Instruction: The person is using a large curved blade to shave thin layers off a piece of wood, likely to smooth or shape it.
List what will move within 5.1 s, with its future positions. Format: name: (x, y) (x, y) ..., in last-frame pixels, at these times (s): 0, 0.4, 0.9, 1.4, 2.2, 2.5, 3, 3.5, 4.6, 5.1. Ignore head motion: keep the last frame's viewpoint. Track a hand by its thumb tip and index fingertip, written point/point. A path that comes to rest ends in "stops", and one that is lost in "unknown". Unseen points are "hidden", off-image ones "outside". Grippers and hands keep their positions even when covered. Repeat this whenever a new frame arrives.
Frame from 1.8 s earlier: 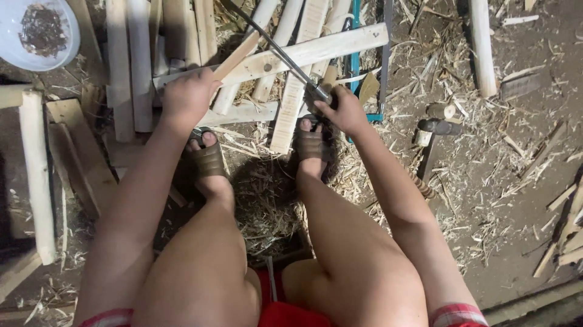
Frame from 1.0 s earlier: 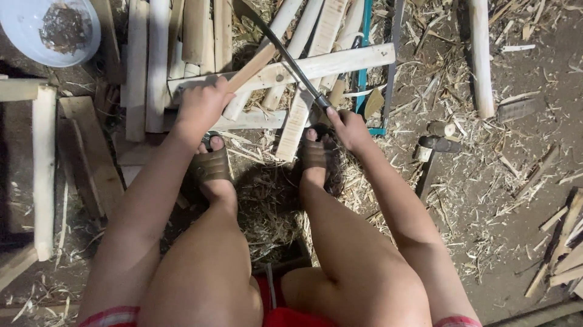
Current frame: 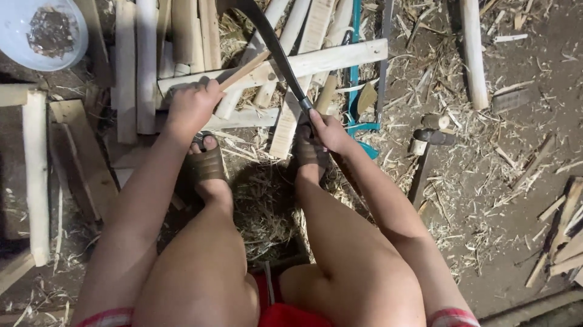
short tan wooden board: (240, 73) (238, 71) (240, 77) (239, 78) (243, 86) (238, 82) (242, 81) (241, 78) (238, 70) (239, 69)
left hand: (223, 91)/(208, 92) (222, 90)/(207, 92) (222, 93)/(207, 95) (227, 101)/(210, 102) (227, 104)/(212, 104) (228, 108)/(213, 106) (230, 111)/(219, 106) (228, 107)/(213, 101) (223, 94)/(210, 89) (216, 90)/(209, 93)
right hand: (311, 111)/(312, 134) (305, 107)/(313, 116) (299, 109)/(309, 123) (297, 107)/(302, 122) (302, 117)/(311, 128) (303, 112)/(317, 121) (303, 107)/(315, 121) (307, 106)/(313, 120) (313, 104)/(315, 125) (305, 110)/(313, 124)

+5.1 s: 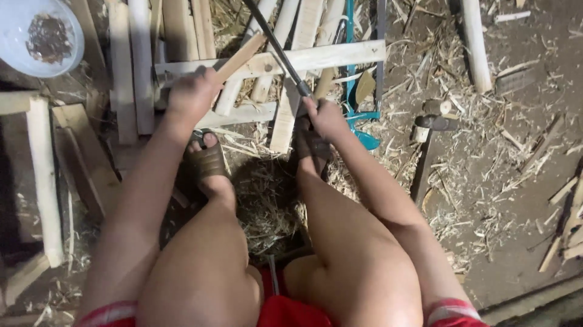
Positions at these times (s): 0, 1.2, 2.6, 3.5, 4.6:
large curved blade with long handle: (294, 74) (289, 75) (304, 68) (292, 81) (291, 84)
short tan wooden board: (236, 61) (234, 63) (240, 70) (238, 76) (240, 82)
left hand: (214, 83)/(207, 87) (216, 82)/(206, 86) (236, 106)/(220, 102) (228, 100)/(214, 98) (232, 107)/(217, 102)
right hand: (305, 102)/(314, 115) (301, 98)/(306, 113) (314, 88)/(335, 93) (303, 106)/(315, 116) (307, 109)/(316, 121)

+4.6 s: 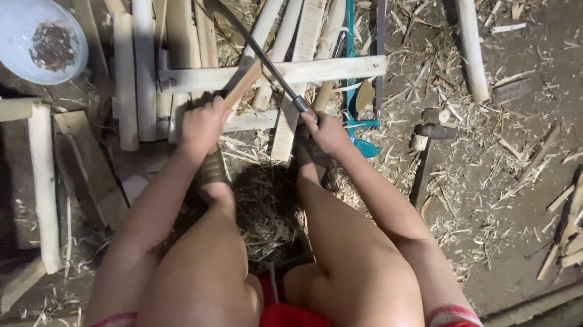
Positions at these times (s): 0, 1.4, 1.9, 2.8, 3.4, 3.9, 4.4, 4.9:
large curved blade with long handle: (289, 91) (287, 92) (294, 95) (298, 89) (294, 91) (308, 67) (291, 90) (303, 79)
right hand: (304, 115)/(314, 127) (299, 113)/(302, 132) (304, 118)/(306, 133) (305, 115)/(312, 123) (304, 114)/(315, 125) (317, 93)/(320, 110) (301, 112)/(311, 126) (308, 108)/(316, 113)

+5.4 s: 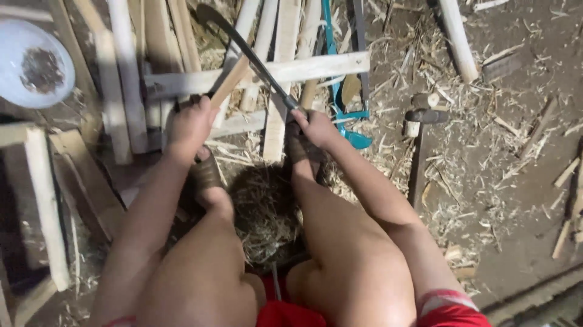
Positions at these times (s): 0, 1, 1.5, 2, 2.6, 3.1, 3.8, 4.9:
large curved blade with long handle: (280, 90) (279, 92) (284, 94) (274, 92) (278, 94) (282, 66) (273, 92) (270, 88)
left hand: (215, 114)/(202, 110) (213, 111)/(198, 109) (222, 128)/(199, 90) (203, 121)/(200, 98) (200, 109)/(203, 95) (196, 106)/(200, 96) (195, 109)/(201, 100) (197, 111)/(206, 97)
right hand: (293, 112)/(300, 126) (292, 114)/(302, 126) (297, 116)/(300, 133) (288, 115)/(297, 125) (291, 118)/(305, 128) (289, 96)/(303, 94) (286, 109)/(291, 136) (286, 104)/(290, 133)

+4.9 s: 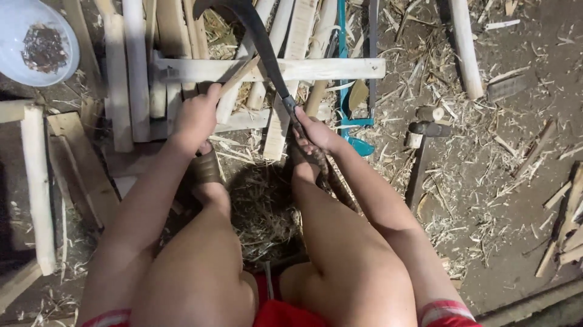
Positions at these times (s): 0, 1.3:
right hand: (296, 107)/(297, 136) (302, 115)/(309, 125)

